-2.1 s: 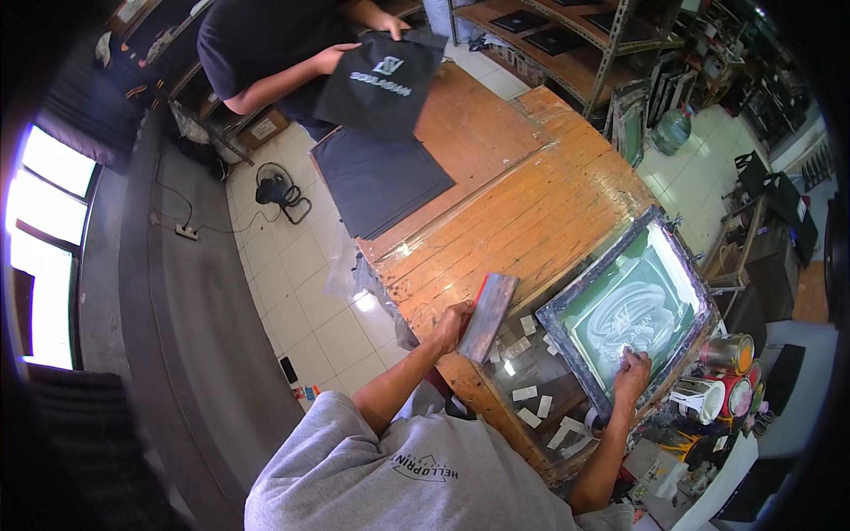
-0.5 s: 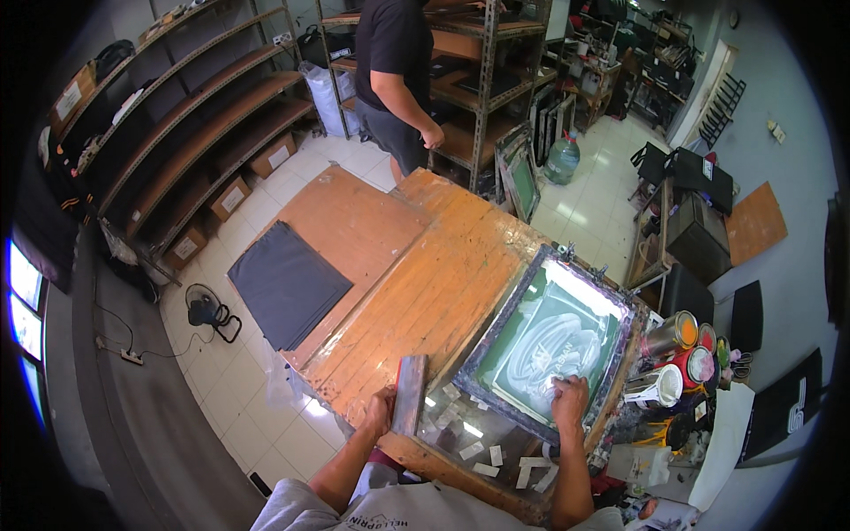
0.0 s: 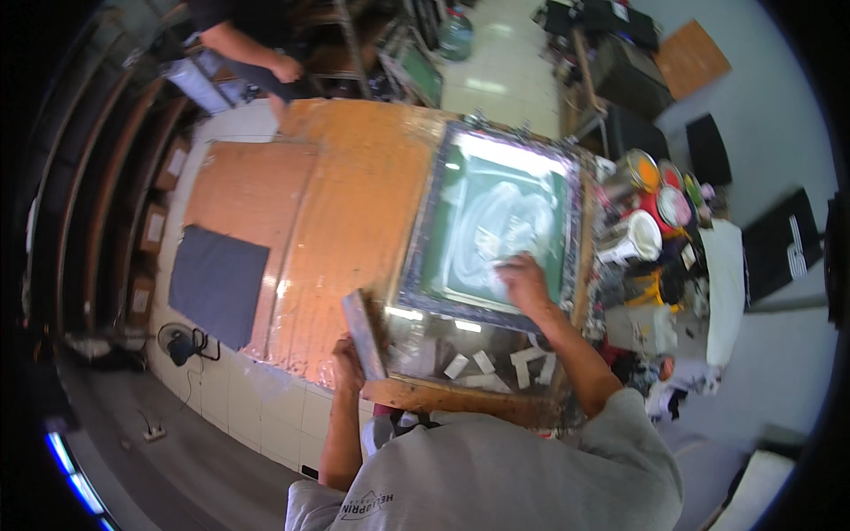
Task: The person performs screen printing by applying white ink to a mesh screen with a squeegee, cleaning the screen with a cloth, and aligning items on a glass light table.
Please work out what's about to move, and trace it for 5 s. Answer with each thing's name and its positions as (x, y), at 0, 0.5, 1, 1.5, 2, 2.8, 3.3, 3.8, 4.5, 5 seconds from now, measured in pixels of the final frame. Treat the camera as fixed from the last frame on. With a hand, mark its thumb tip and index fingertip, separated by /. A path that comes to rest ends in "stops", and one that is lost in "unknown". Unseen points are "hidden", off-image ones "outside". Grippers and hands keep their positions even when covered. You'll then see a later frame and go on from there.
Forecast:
small white wiping cloth: (502, 269) (481, 192) (512, 253) (530, 198) (531, 260) (527, 232) (541, 199) (518, 204) (475, 262) (455, 265)
right hand: (510, 276)/(499, 270) (491, 199)/(480, 195) (523, 260)/(506, 256) (527, 214)/(516, 205) (536, 272)/(528, 268) (536, 239)/(521, 234) (539, 214)/(529, 205) (523, 210)/(512, 200) (488, 265)/(471, 259) (470, 264)/(452, 265)

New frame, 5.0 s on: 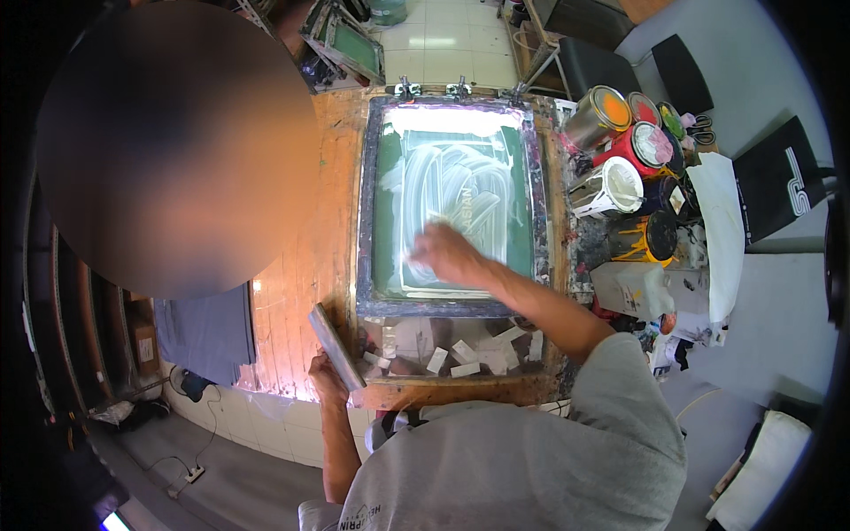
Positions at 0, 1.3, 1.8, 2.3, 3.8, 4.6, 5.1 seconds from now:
squeegee with red blade: (336, 346) (321, 332) (353, 299) (447, 309) (460, 112) (438, 107) (450, 107)
small white wiping cloth: (417, 250) (689, 174) (587, 327) (576, 349) stops
left hand: (323, 353)/(331, 336) (304, 347)/(318, 334) (335, 318)/(346, 304) (435, 336)/(436, 324) (354, 351)/(349, 347) (357, 336)/(342, 330) (358, 336)/(339, 328)
right hand: (432, 246)/(414, 252) (679, 170)/(685, 152) (597, 318)/(600, 312) (601, 344)/(611, 323) (473, 124)/(461, 105) (450, 113)/(435, 99) (461, 109)/(450, 86)

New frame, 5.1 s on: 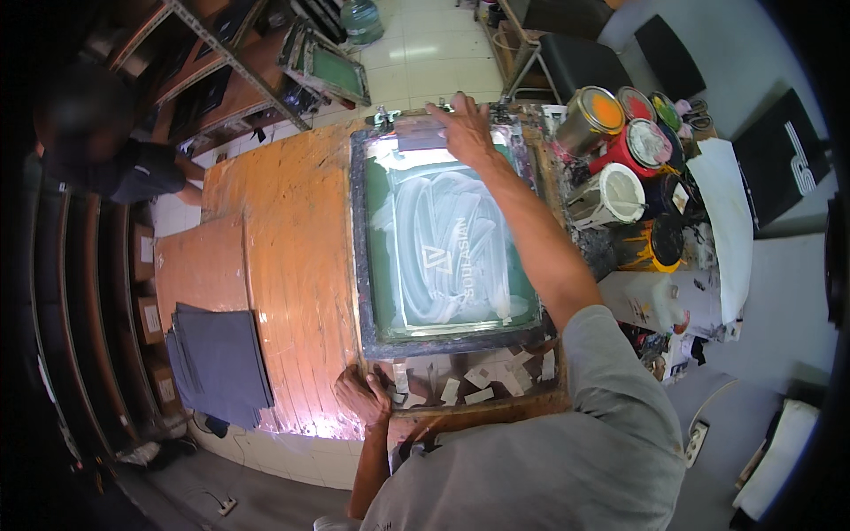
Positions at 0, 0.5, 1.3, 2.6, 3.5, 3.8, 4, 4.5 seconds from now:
small white wiping cloth: (589, 362) (589, 362) (620, 368) hidden hidden hidden hidden hidden
left hand: (370, 374)/(352, 367) (360, 368)/(343, 362) (362, 343)/(369, 337) (368, 360)/(378, 361) stops
right hand: (444, 132)/(429, 110) (499, 247)/(505, 224) (619, 360)/(621, 356) (472, 285)/(466, 271) (474, 293)/(462, 279) (476, 288)/(463, 274) (472, 274)/(460, 260) (506, 307)/(485, 292)

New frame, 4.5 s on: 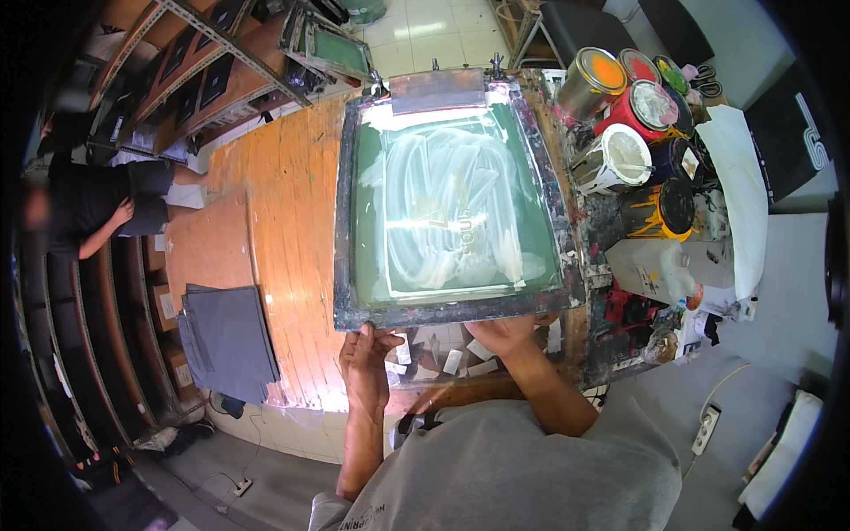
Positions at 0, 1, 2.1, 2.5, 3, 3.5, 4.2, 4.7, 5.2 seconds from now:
green mesh printing screen frame: (448, 208) (463, 218) (440, 228) stops
left hand: (364, 326)/(374, 322) (379, 308)/(390, 307) (400, 422)/(408, 411) (417, 459)/(422, 456) (418, 472)/(427, 469) (381, 484)/(390, 479) (334, 476)/(343, 474) (279, 521)/(285, 514) unknown
right hand: (509, 275)/(488, 259) (637, 334)/(647, 319) (637, 270)/(634, 266) (580, 310)/(583, 294) (342, 470)/(335, 468) (305, 483)/(302, 479) (262, 467)/(261, 465) (219, 529)/(220, 530) outside

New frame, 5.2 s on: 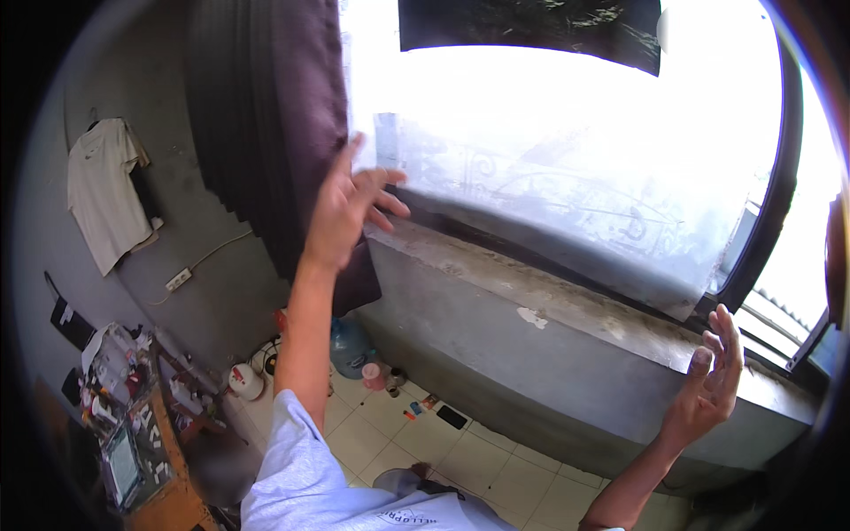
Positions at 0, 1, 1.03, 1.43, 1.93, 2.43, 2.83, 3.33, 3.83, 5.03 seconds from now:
translucent film with SOULASIAN logo: hidden (329, 147) (329, 147) (339, 136) (274, 250) (241, 338) (228, 385) (194, 372) (149, 398) (157, 484)
large translucent patterned sheet: (545, 179) (250, 126) (243, 120) (198, 132) (206, 127) hidden hidden hidden hidden hidden
left hand: (380, 172)/(373, 145) (255, 139)/(253, 135) (245, 137)/(243, 133) (207, 153)/(206, 144) (203, 155)/(206, 149) (253, 274)/(258, 263) (176, 357)/(180, 356) (187, 402)/(172, 424) (132, 411)/(131, 414) (165, 482)/(169, 489)
right hand: (710, 345)/(727, 317) (363, 175)/(393, 146) (357, 171)/(392, 144) (358, 54)/(394, 42) (288, 151)/(277, 141) (272, 392)/(265, 391) (222, 361)/(219, 356) (172, 348)/(168, 348) (141, 366)/(127, 358) (147, 450)/(132, 451)

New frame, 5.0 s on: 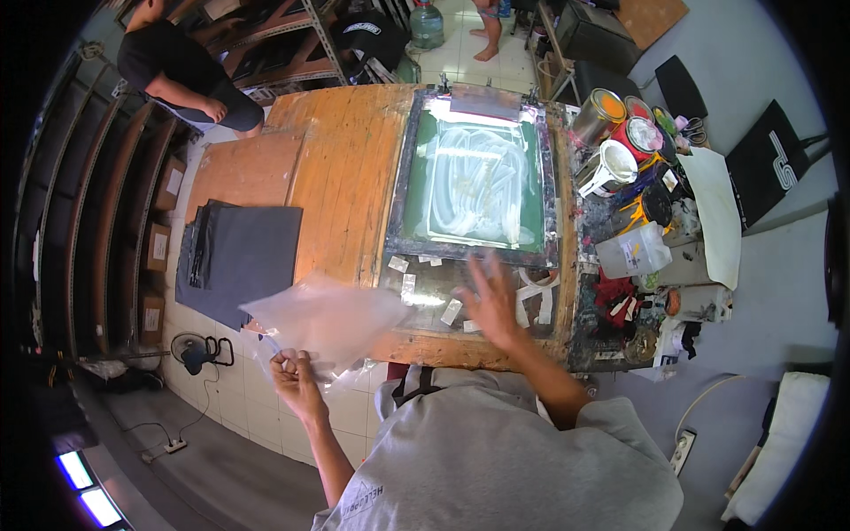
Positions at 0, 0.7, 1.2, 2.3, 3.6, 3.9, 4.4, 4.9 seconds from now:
green mesh printing screen frame: (474, 178) (474, 112) (477, 101) (476, 138) (477, 137) (475, 112) (476, 113) (474, 183)
translucent film with SOULASIAN logo: (323, 323) (405, 316) (438, 244) (463, 236) (473, 223) (466, 218) (464, 216) hidden
left hand: (304, 354)/(294, 351) (376, 318)/(346, 249) (423, 258)/(420, 240) (411, 240)/(390, 229) (403, 193)/(400, 177) (462, 264)/(459, 240) (459, 262)/(454, 233) (457, 308)/(453, 280)
right hand: (457, 291)/(470, 252) (539, 140)/(545, 74) (533, 127)/(546, 69) (518, 196)/(528, 133) (531, 177)/(546, 138) (530, 136)/(551, 95) (527, 149)/(549, 115) (492, 275)/(504, 254)

